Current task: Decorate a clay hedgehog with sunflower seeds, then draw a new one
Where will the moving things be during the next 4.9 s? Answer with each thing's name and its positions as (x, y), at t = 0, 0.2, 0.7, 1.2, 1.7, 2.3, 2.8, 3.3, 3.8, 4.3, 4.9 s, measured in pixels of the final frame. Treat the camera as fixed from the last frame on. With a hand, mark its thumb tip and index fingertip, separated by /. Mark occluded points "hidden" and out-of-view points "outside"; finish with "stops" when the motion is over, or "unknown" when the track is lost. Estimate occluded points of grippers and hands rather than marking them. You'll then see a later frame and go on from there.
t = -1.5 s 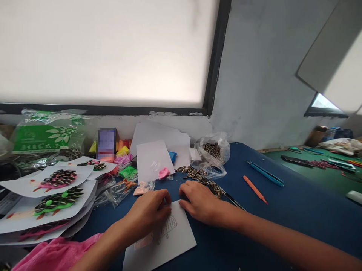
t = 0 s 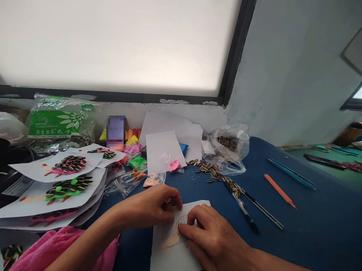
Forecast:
white paper with hedgehog drawing: (181, 239) (180, 241) (181, 241) (181, 239) (181, 235) (181, 235) (181, 235) (182, 235) (181, 235) (182, 233) (182, 231)
left hand: (168, 218)/(179, 214) (165, 215)/(180, 214) (164, 257)/(180, 215) (164, 256)/(180, 213) (162, 258)/(181, 214) (162, 258)/(181, 214) (162, 259)/(182, 215) (157, 255)/(179, 216) (157, 252)/(180, 214) stops
right hand: (189, 238)/(179, 236) (189, 236)/(180, 237) (184, 239)/(176, 239) (188, 237)/(178, 235) (179, 254)/(179, 236) (184, 242)/(180, 233) (179, 249)/(178, 232) (182, 255)/(177, 235) (192, 235)/(184, 229) (186, 238)/(181, 232) (191, 234)/(184, 231)

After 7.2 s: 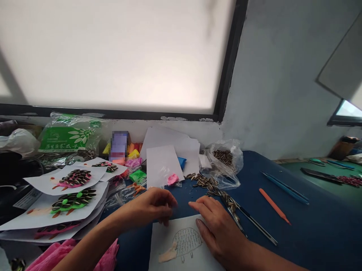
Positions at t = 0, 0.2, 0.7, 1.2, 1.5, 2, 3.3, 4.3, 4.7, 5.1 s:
white paper with hedgehog drawing: (182, 245) (182, 245) (182, 245) (182, 245) (182, 245) (182, 245) (178, 249) (177, 254) (178, 256) (181, 254)
left hand: (176, 212)/(176, 209) (185, 205)/(183, 196) (199, 203)/(195, 201) (191, 212)/(182, 224) (190, 224)/(181, 231) (187, 219)/(181, 227) (179, 204)/(177, 208) (169, 218)/(174, 223) stops
right hand: (200, 220)/(187, 210) (188, 216)/(188, 211) (184, 204)/(186, 209) (179, 214)/(177, 223) (182, 223)/(179, 231) (184, 221)/(181, 229) (188, 243)/(182, 245) (178, 238)/(178, 247) (174, 241)/(180, 250) (185, 239)/(177, 242)

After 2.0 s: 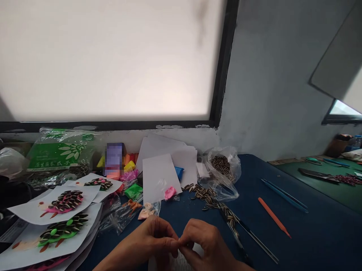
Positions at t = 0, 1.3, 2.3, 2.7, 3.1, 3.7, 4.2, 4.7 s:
white paper with hedgehog drawing: (179, 260) (177, 268) outside outside outside stops
left hand: (183, 245)/(178, 250) (175, 225)/(174, 227) (166, 238)/(171, 243) stops
right hand: (181, 244)/(178, 253) (185, 268)/outside (175, 263)/outside (171, 266)/outside (182, 266)/(174, 268) (178, 267)/outside (178, 267)/(172, 270) (181, 267)/outside

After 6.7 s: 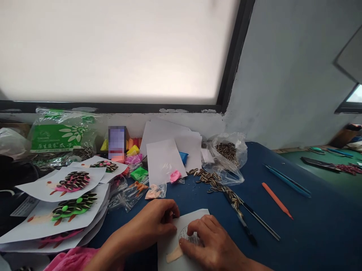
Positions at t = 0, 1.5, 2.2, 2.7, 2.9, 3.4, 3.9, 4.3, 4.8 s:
right hand: (188, 243)/(182, 242) (180, 260)/(178, 245) (183, 258)/(176, 250) (196, 246)/(185, 252) (189, 257)/(180, 254) (183, 261)/(176, 258) (181, 266)/(175, 258) (182, 270)/(176, 257) outside/(171, 261)

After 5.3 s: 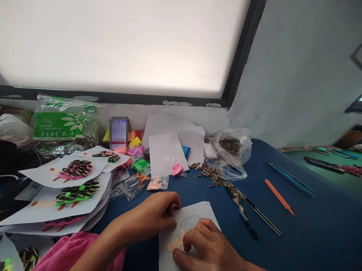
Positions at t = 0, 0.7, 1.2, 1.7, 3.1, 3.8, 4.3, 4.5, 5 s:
right hand: (182, 257)/(176, 252) (191, 256)/(182, 250) (192, 247)/(183, 247) (192, 249)/(182, 247) (191, 248)/(182, 236) (182, 261)/(181, 228) (181, 263)/(181, 220) (183, 259)/(183, 228) (178, 259)/(181, 230)

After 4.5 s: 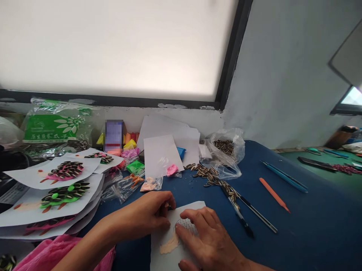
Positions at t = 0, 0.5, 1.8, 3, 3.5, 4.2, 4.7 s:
peach clay hedgehog face: (170, 244) (168, 245) (164, 244) (164, 248) (166, 246) (169, 244) (169, 244)
left hand: (163, 224)/(172, 214) (161, 224)/(172, 214) (158, 224)/(169, 216) (159, 224)/(173, 215) (161, 225)/(174, 214) (156, 233)/(174, 213) (150, 265)/(172, 215)
right hand: (175, 261)/(177, 228) (171, 262)/(175, 231) (171, 248)/(164, 243) (177, 247)/(169, 246) (172, 251)/(164, 246) (175, 261)/(171, 257) (175, 262)/(170, 256)

